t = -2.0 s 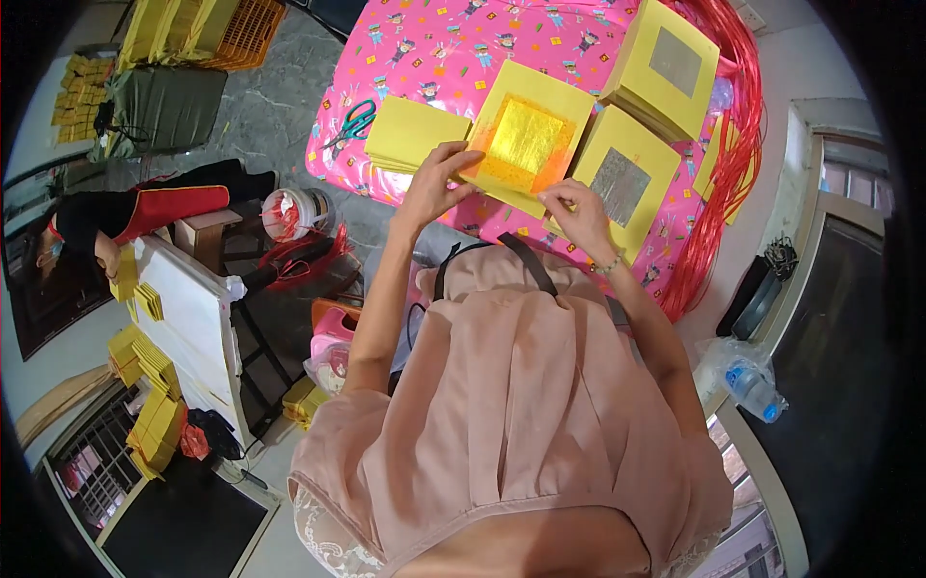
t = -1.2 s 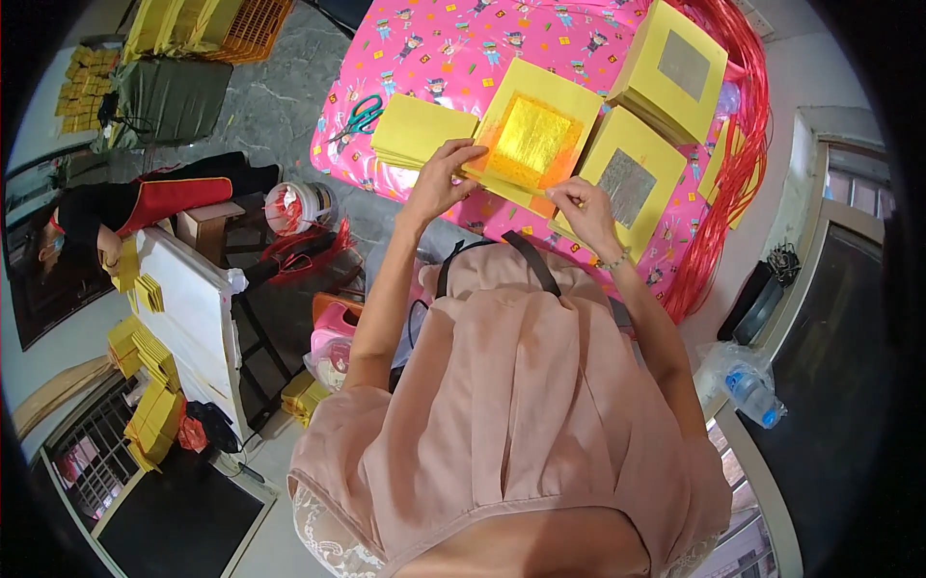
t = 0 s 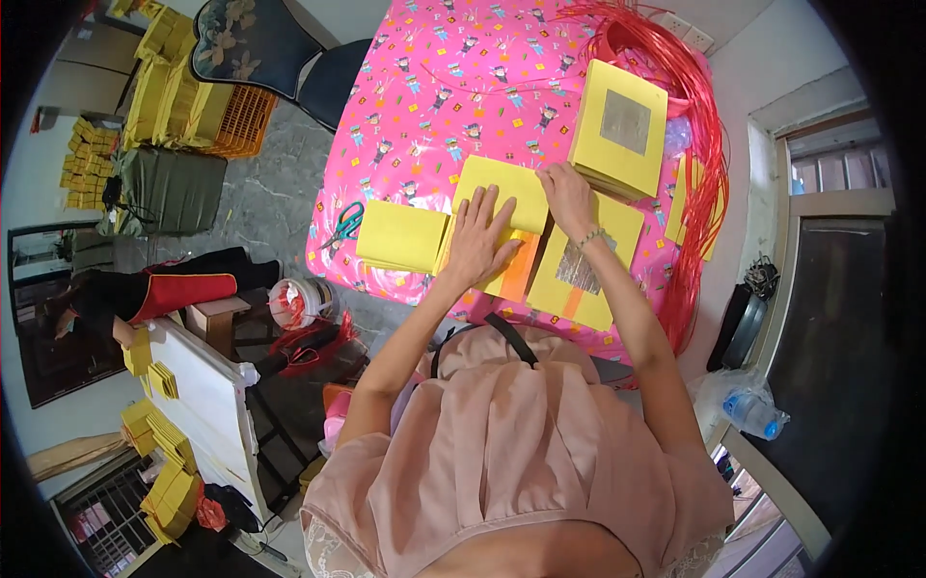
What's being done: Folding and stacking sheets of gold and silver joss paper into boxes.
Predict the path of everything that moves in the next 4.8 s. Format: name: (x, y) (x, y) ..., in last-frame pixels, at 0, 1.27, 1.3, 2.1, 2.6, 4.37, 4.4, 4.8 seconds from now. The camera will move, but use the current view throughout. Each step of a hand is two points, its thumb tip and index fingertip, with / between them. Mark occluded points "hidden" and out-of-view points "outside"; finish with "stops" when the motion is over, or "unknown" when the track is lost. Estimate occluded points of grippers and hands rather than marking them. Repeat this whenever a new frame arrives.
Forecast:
yellow joss paper with gold foil: (503, 195) (506, 192) (508, 191) (504, 197) (504, 198) (401, 221) (402, 223) (403, 235)
left hand: (517, 242)/(511, 199) (522, 252)/(511, 202) (522, 252)/(511, 202) (524, 252)/(510, 200) (525, 253)/(510, 201) (402, 233)/(356, 231) (398, 237)/(354, 233) (403, 247)/(360, 238)
right hand: (537, 175)/(547, 174) (514, 206)/(518, 194) (515, 215)/(519, 203) (529, 238)/(545, 230) (531, 232)/(545, 228) (513, 254)/(511, 241) (518, 257)/(515, 244) (560, 271)/(557, 263)

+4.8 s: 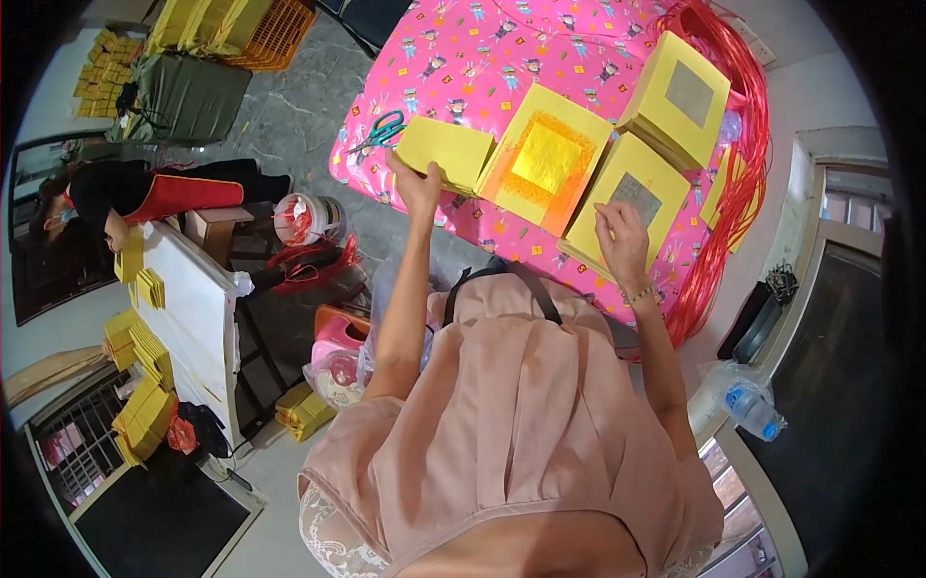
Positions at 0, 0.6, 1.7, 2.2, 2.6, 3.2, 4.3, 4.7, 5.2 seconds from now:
left hand: (438, 164)/(393, 148) (467, 176)/(445, 142) (563, 265)/(580, 211) (568, 255)/(567, 202) (571, 259)/(576, 209) (572, 256)/(585, 209) (574, 256)/(586, 209) (576, 256)/(587, 210) (585, 258)/(597, 233)
right hand: (601, 218)/(600, 209) (632, 250)/(634, 242) (611, 284)/(651, 246) (617, 280)/(648, 244) (640, 246)/(665, 223) (663, 176)/(665, 162) (641, 282)/(641, 273) (613, 279)/(624, 262) (622, 272)/(628, 270)

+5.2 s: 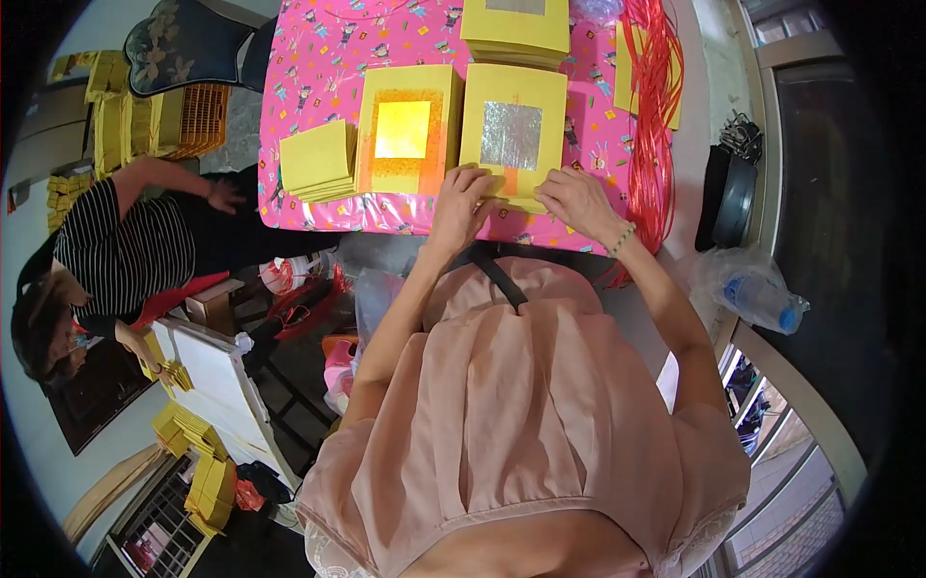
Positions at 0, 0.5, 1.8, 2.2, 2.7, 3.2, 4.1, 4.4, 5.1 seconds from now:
yellow joss paper with silver foil: (512, 136) (512, 135) (513, 119) (513, 100) stops
left hand: (495, 202)/(493, 173) (494, 198)/(490, 178) (497, 159)/(494, 121) (532, 166)/(532, 116) stops
right hand: (541, 200)/(547, 195) (542, 188)/(547, 188) (548, 139)/(553, 140) (547, 80)/(551, 80) (520, 85)/(518, 71) (520, 88)/(519, 71) (531, 137)/(540, 136) stops

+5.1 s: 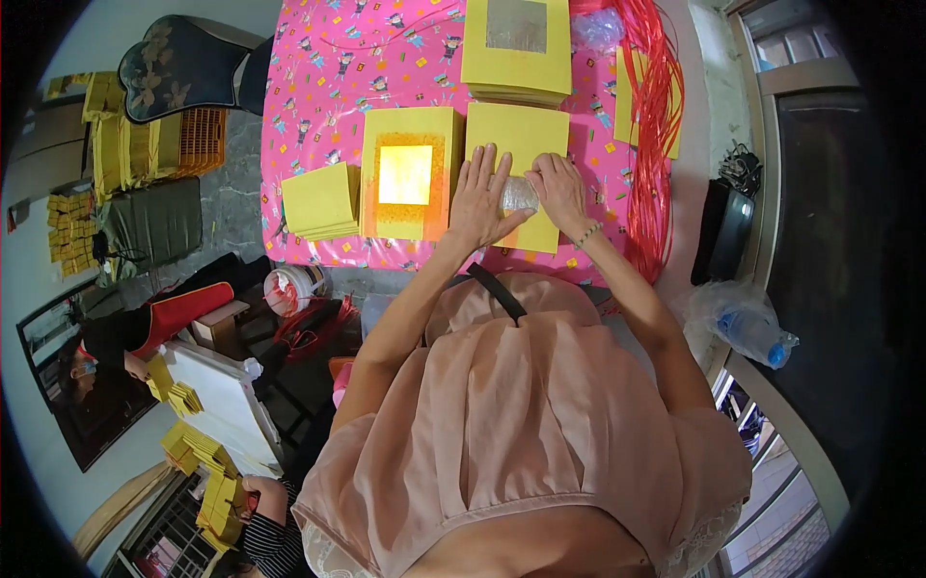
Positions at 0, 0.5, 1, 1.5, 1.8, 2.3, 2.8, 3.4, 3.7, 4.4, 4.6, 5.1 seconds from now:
yellow joss paper with silver foil: (517, 140) (517, 143) (533, 140) (614, 181) (598, 194) (601, 207) stops
yellow joss paper with silver foil: (517, 194) (517, 194) (517, 194) (517, 194) (517, 194) (514, 186) (513, 184) (514, 184) (513, 185) (513, 180) (511, 173) (515, 141)
right hand: (527, 174)/(539, 170) (530, 175)/(534, 151) (565, 147)/(583, 126) (637, 201)/(638, 190) (617, 207)/(629, 197) (543, 248)/(547, 223) (537, 239)/(540, 235) (535, 246)/(539, 232) (534, 250)/(537, 231) (527, 237)/(530, 220) (527, 219)/(530, 201) (538, 129)/(545, 119)

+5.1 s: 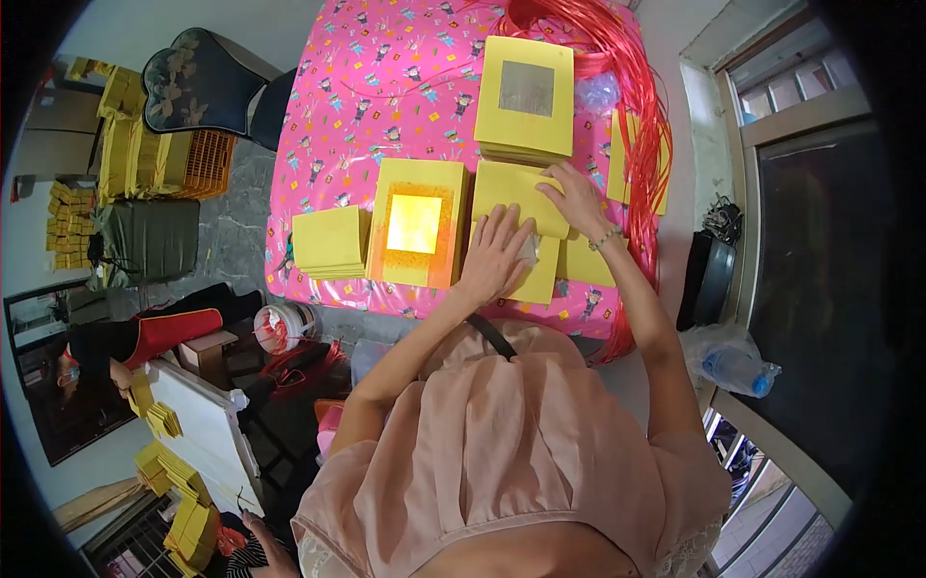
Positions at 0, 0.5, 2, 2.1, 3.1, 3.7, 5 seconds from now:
yellow joss paper with silver foil: (521, 198) (518, 195) (522, 198) (521, 198) (521, 190) (588, 226) (583, 253)
left hand: (524, 261)/(530, 221) (528, 256)/(527, 211) (531, 266)/(521, 213) (528, 265)/(515, 212) (493, 221)/(507, 199) (531, 260)/(553, 234) (506, 293)/(517, 267)
right hand: (539, 188)/(546, 178) (528, 181)/(532, 167) (531, 230)/(542, 229) (531, 231)/(542, 229) (533, 228)/(533, 214) (614, 243)/(615, 226) (605, 262)/(615, 257)

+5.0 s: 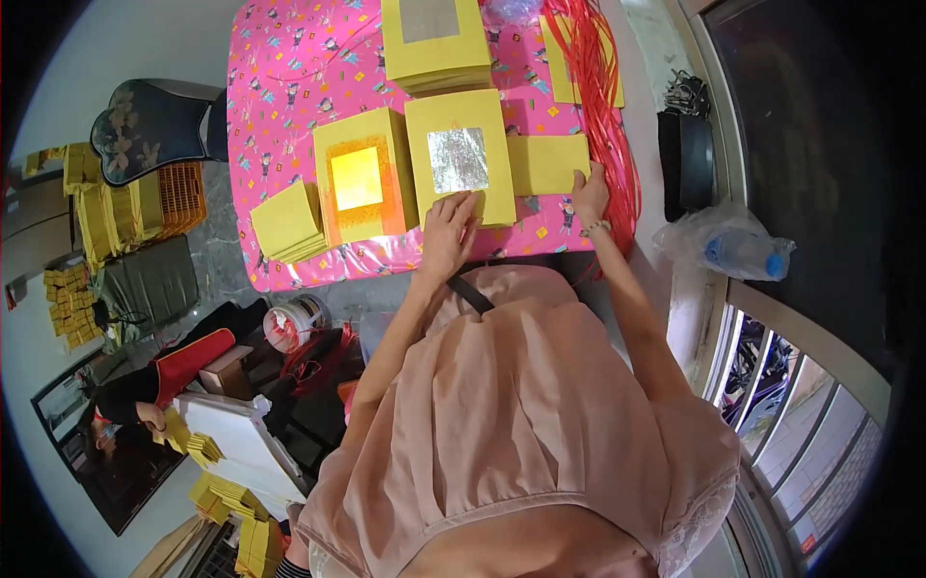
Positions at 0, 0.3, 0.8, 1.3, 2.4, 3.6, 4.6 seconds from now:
yellow joss paper with silver foil: (459, 159) (459, 159) (459, 159) (459, 159) (448, 162) (443, 158) (440, 118)
left hand: (473, 223)/(475, 194) (473, 222)/(476, 193) (475, 226)/(476, 195) (457, 230)/(456, 203) (460, 229)/(453, 206) (462, 215)/(457, 201) (476, 190)/(474, 152)
right hand: (577, 171)/(587, 164) (577, 170)/(589, 165) (579, 168)/(595, 163) (502, 227)/(498, 201) (500, 208)/(507, 207) (503, 209)/(493, 187) (486, 110)/(487, 101)

